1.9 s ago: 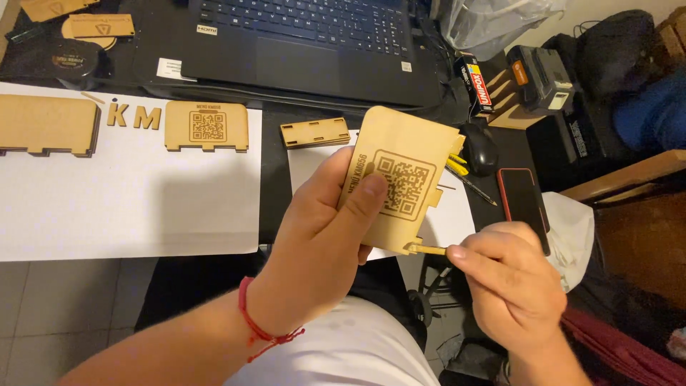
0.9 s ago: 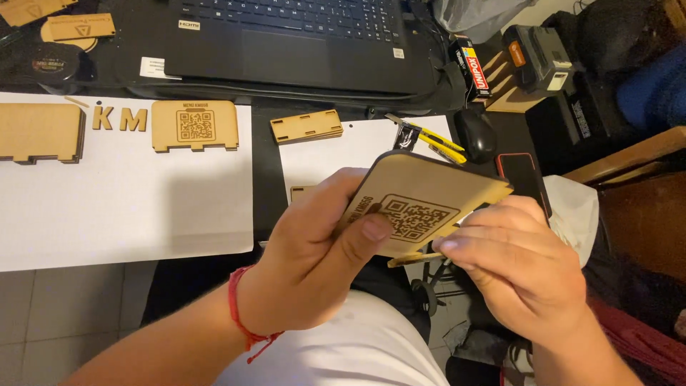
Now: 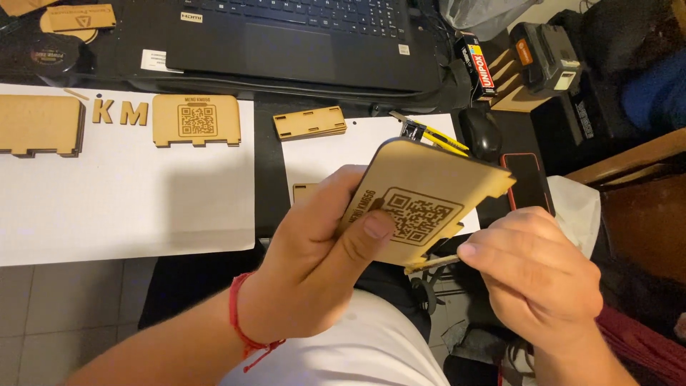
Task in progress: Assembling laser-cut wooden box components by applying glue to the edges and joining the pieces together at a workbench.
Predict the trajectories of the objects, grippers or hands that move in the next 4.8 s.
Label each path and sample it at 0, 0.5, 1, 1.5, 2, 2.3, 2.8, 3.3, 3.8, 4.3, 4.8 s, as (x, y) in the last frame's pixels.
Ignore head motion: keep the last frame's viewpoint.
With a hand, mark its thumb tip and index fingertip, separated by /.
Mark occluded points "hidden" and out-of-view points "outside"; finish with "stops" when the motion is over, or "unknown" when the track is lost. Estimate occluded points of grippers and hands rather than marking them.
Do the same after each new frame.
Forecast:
wooden panel with QR code: (418, 204) (412, 195) (392, 186) (376, 181) (383, 182) (384, 182) (388, 180) (387, 178) (389, 176) (387, 180) (383, 181)
thin wooden glue stick: (442, 262) (452, 259) (433, 258) (416, 247) (433, 251) (445, 251) (440, 249) (439, 258) (464, 244) (432, 253) (438, 253)
left hand: (381, 220)/(406, 195) (377, 205)/(400, 177) (370, 177)/(392, 183) (357, 172)/(378, 173) (363, 175)/(384, 172) (364, 176)/(384, 174) (369, 175)/(386, 175) (367, 178)/(389, 174) (368, 175)/(387, 177) (366, 179)/(387, 172) (363, 185)/(383, 179)
right hand: (479, 256)/(468, 251) (475, 256)/(469, 248) (446, 272)/(439, 252) (451, 252)/(442, 247) (465, 252)/(455, 246) (477, 254)/(467, 248) (466, 262)/(461, 245) (469, 267)/(460, 260) (495, 254)/(488, 251) (477, 267)/(458, 253) (477, 263)/(458, 249)

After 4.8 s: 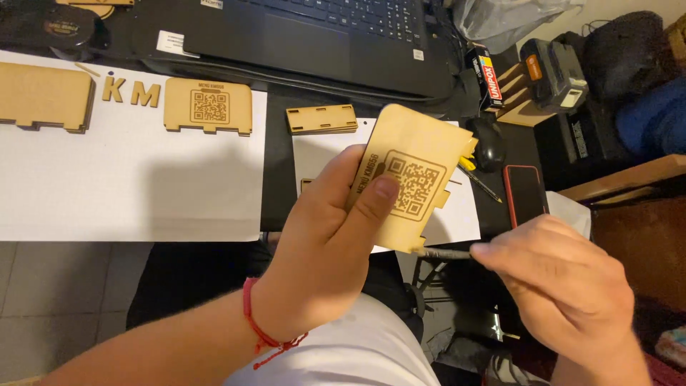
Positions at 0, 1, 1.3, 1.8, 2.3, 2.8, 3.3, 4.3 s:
wooden panel with QR code: (408, 178) (391, 193) (363, 232) (347, 288) (384, 345) (410, 370) (409, 366) (409, 348)
thin wooden glue stick: (452, 254) (514, 211) (532, 221) (553, 283) (441, 384) (417, 380) (438, 380) outside
left hand: (391, 180)/(407, 177) (369, 190)/(389, 190) (338, 241)/(350, 225) (301, 292)/(333, 275) (367, 366)/(361, 289) outside/(401, 337) outside/(400, 341) (398, 373)/(401, 307)
right hand: (492, 266)/(474, 252) (537, 236)/(523, 209) (550, 241)/(520, 215) (556, 320)/(545, 336) outside/(440, 378) (449, 385)/(434, 369) (472, 383)/(453, 370) outside

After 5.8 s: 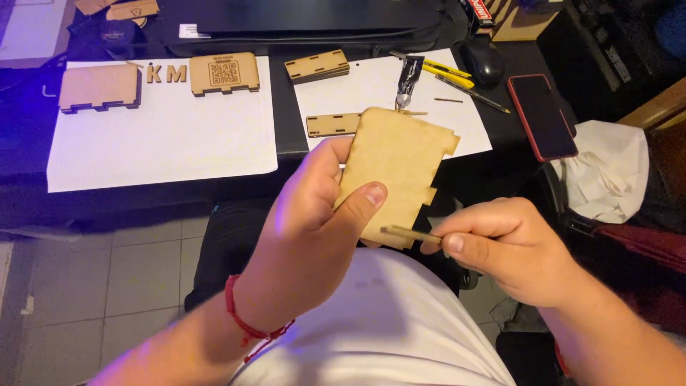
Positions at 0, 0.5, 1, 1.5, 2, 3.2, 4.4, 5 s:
thin wooden glue stick: (418, 236) (421, 240) (451, 236) (426, 230) (437, 235) (458, 240) (456, 233) (428, 238)
left hand: (376, 190)/(383, 161) (381, 187)/(390, 153) (377, 178)/(391, 143) (377, 169)/(393, 147) (376, 171)/(392, 145) (373, 178)/(387, 139) (372, 178)/(386, 143) (368, 176)/(382, 149)
right hand: (445, 244)/(426, 247) (443, 243)/(429, 247) (475, 246)/(459, 248) (455, 241)/(436, 221) (455, 241)/(441, 220) (485, 233)/(473, 225) (480, 237)/(464, 224) (460, 232)/(441, 222)

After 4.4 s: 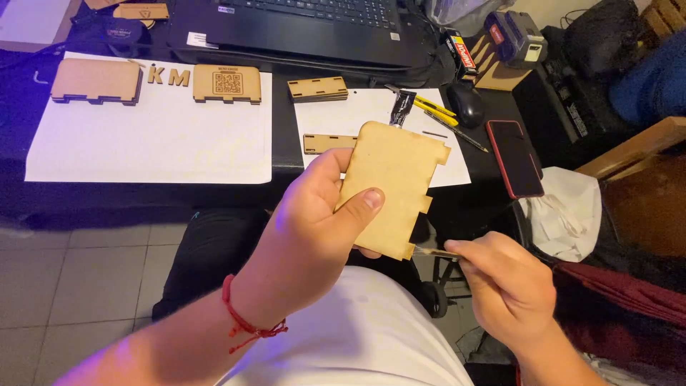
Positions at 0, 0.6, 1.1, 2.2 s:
thin wooden glue stick: (444, 253) (419, 256) (441, 244) (442, 229)
right hand: (465, 258)/(451, 245) (448, 252)/(432, 241) (481, 242)/(463, 231) (482, 232)/(469, 219)

